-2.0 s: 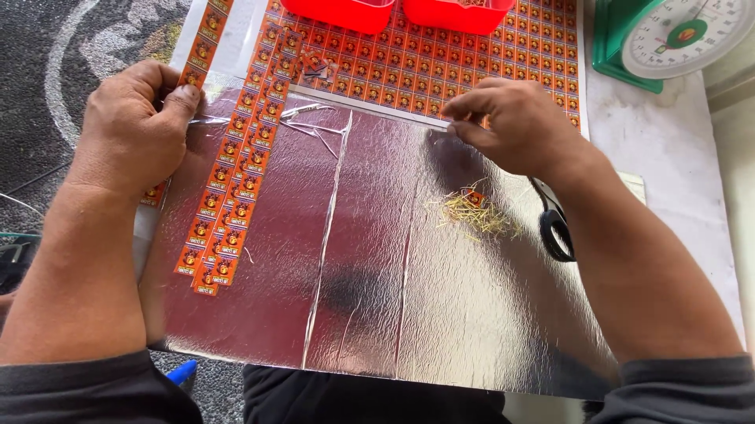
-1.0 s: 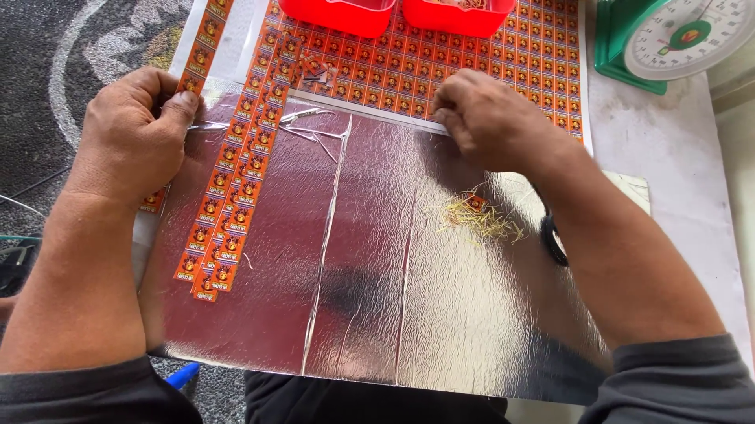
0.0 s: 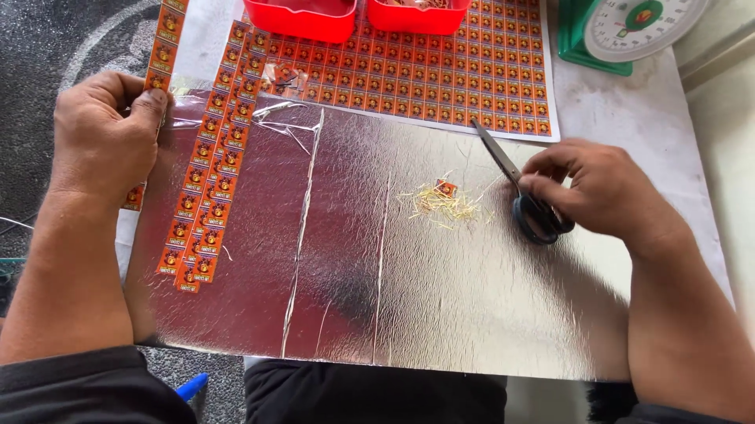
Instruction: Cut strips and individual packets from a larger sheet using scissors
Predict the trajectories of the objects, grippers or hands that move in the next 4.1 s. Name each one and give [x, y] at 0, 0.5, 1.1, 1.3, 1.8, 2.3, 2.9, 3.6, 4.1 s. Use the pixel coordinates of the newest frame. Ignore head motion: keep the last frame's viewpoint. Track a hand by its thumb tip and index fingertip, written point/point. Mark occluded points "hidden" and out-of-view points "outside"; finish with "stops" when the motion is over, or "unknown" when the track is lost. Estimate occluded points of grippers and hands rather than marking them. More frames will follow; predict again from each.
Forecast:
orange label strip: [158, 73] [157, 72] [149, 75] [135, 57] [118, 45] [471, 164] [458, 213] [457, 229] [463, 241]
silver foil board: [375, 238] [376, 241] [383, 234] [382, 221] [400, 228] stops
left hand: [159, 92]/[162, 105] [159, 93]/[158, 108] [149, 90]/[151, 104] [140, 73]/[141, 87] [127, 61]/[136, 65] [447, 206]/[453, 211] [423, 207]/[435, 190] [429, 131]/[446, 80] [510, 218]/[518, 138]
right hand: [527, 183]/[525, 177] [592, 165]/[576, 137] [569, 142]/[572, 140] [560, 130]/[559, 131] [575, 154]/[571, 132] [540, 170]/[548, 98] [524, 159]/[532, 145] [518, 170]/[524, 156] [518, 181]/[523, 149]

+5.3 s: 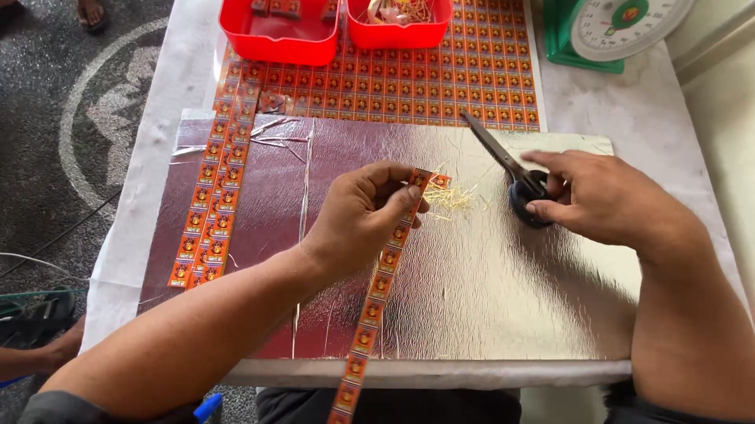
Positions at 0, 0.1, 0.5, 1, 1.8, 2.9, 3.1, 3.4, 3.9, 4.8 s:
black-handled scissors: [519, 177] [516, 173] [500, 165] [449, 205] [435, 212] [436, 212] [440, 213] [441, 215] [439, 213] [454, 208]
orange label strip: [377, 294] [352, 297] [339, 290] stops
left hand: [418, 192]/[428, 182] [410, 192]/[423, 183] [411, 182]/[420, 188] [412, 182]/[422, 197] [416, 188]/[427, 201] stops
right hand: [535, 209]/[522, 160] [533, 210]/[519, 175] [530, 207]/[517, 166] [492, 258]/[469, 221] [478, 265]/[451, 229] [478, 265]/[452, 227] [478, 265]/[451, 229] [476, 266]/[452, 228] [476, 269]/[452, 228] [479, 257]/[467, 224]

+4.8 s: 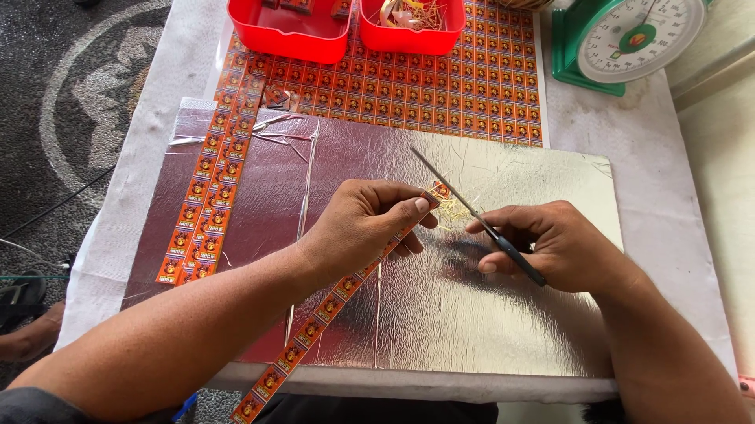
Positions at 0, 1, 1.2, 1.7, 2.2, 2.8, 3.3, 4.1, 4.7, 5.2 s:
black-handled scissors: [487, 227] [494, 213] [495, 222] [499, 232] [496, 240] [485, 241] stops
orange label strip: [336, 299] [344, 308] [352, 292] [347, 287] [359, 283] [357, 287] stops
left hand: [426, 203]/[437, 213] [437, 233]/[443, 227] [419, 199]/[421, 191] [402, 207]/[415, 183] [419, 205]/[423, 189] [426, 218]/[433, 204] [426, 221]/[434, 209] [427, 223]/[434, 212] stops
right hand: [482, 270]/[470, 235] [480, 253]/[475, 222] [497, 262]/[474, 238] [504, 274]/[479, 248] [500, 283]/[474, 255] [487, 286]/[460, 251] stops

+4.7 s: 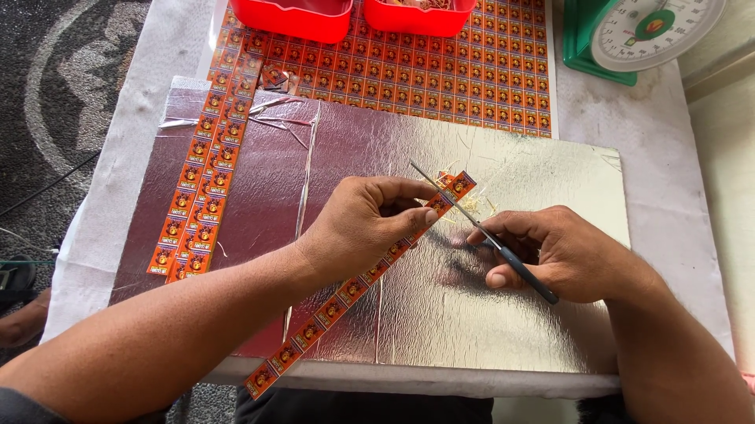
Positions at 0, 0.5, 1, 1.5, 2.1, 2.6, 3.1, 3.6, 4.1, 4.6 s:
orange label strip: [359, 284] [359, 283] [359, 284] [349, 294] stops

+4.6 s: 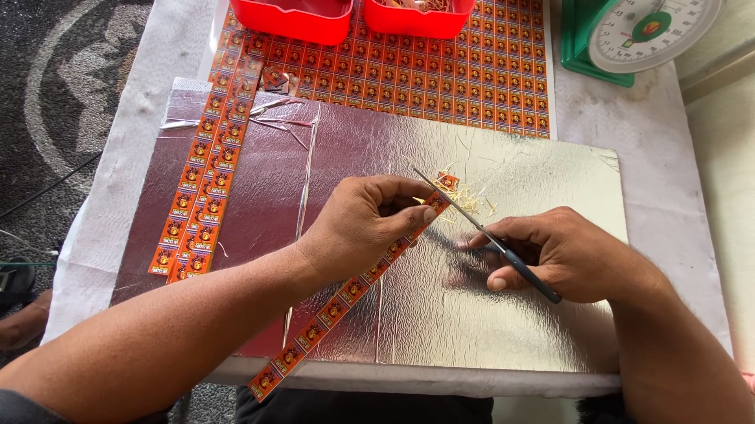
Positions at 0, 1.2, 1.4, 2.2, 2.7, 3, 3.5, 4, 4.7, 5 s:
black-handled scissors: [487, 236] [526, 203] [517, 208] [486, 171] stops
orange label strip: [348, 294] [344, 301] [349, 306] [365, 308] [345, 306] [339, 302] [346, 277] [342, 286] stops
small orange label: [447, 181] [447, 181] [447, 181] [447, 181] [447, 181] [447, 181] [447, 181] [447, 181] [453, 188] [467, 191]
left hand: [434, 212]/[442, 208] [434, 219]/[439, 213] [436, 224]/[444, 219] [425, 225]/[439, 213] [430, 224]/[439, 220] [423, 211]/[434, 203] [401, 190]/[404, 173] [412, 199]/[412, 184] [417, 207]/[414, 195] [428, 204]/[441, 182]
right hand: [491, 286]/[468, 247] [512, 245]/[552, 226] [535, 236]/[531, 227] [460, 220]/[462, 215] [478, 225]/[483, 218] [480, 210]/[465, 203] [491, 199]/[478, 196] [476, 187]/[478, 177] [464, 194]/[464, 181] [477, 194]/[478, 188]

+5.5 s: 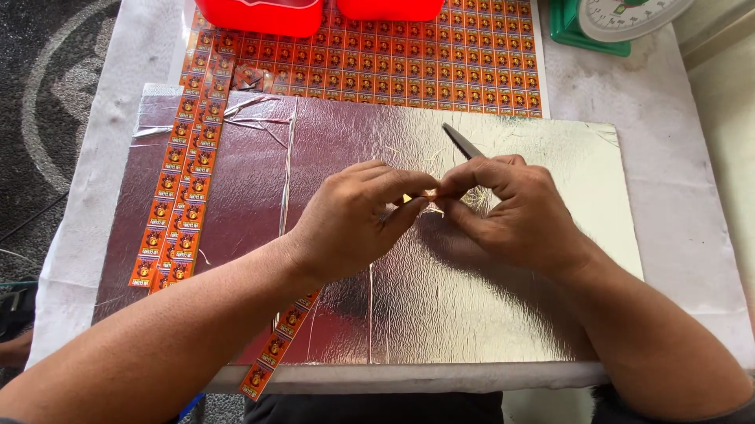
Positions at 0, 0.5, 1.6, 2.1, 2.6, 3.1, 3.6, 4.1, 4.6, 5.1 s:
small orange label: [432, 194] [419, 178] [230, 67] hidden hidden hidden hidden hidden hidden hidden
small orange label with yellow back: [403, 197] [403, 197] [403, 197] [403, 197] [403, 197] [403, 192] [416, 188] [411, 191] [412, 199] [413, 191]
left hand: [422, 197]/[434, 188] [404, 182]/[414, 164] [228, 63]/[227, 46] [235, 49]/[229, 18] [407, 185]/[404, 182] [398, 191]/[401, 185] [398, 187]/[406, 170] [406, 193]/[409, 183] [409, 197]/[419, 191] [402, 189]/[414, 158]
right hand: [444, 201]/[439, 190] [451, 178]/[451, 169] [484, 147]/[495, 152] [479, 156]/[489, 159] [406, 224]/[409, 190] [408, 207]/[412, 189] [430, 181]/[426, 180] [427, 184]/[444, 201] [422, 203]/[427, 188] [415, 211]/[416, 165]

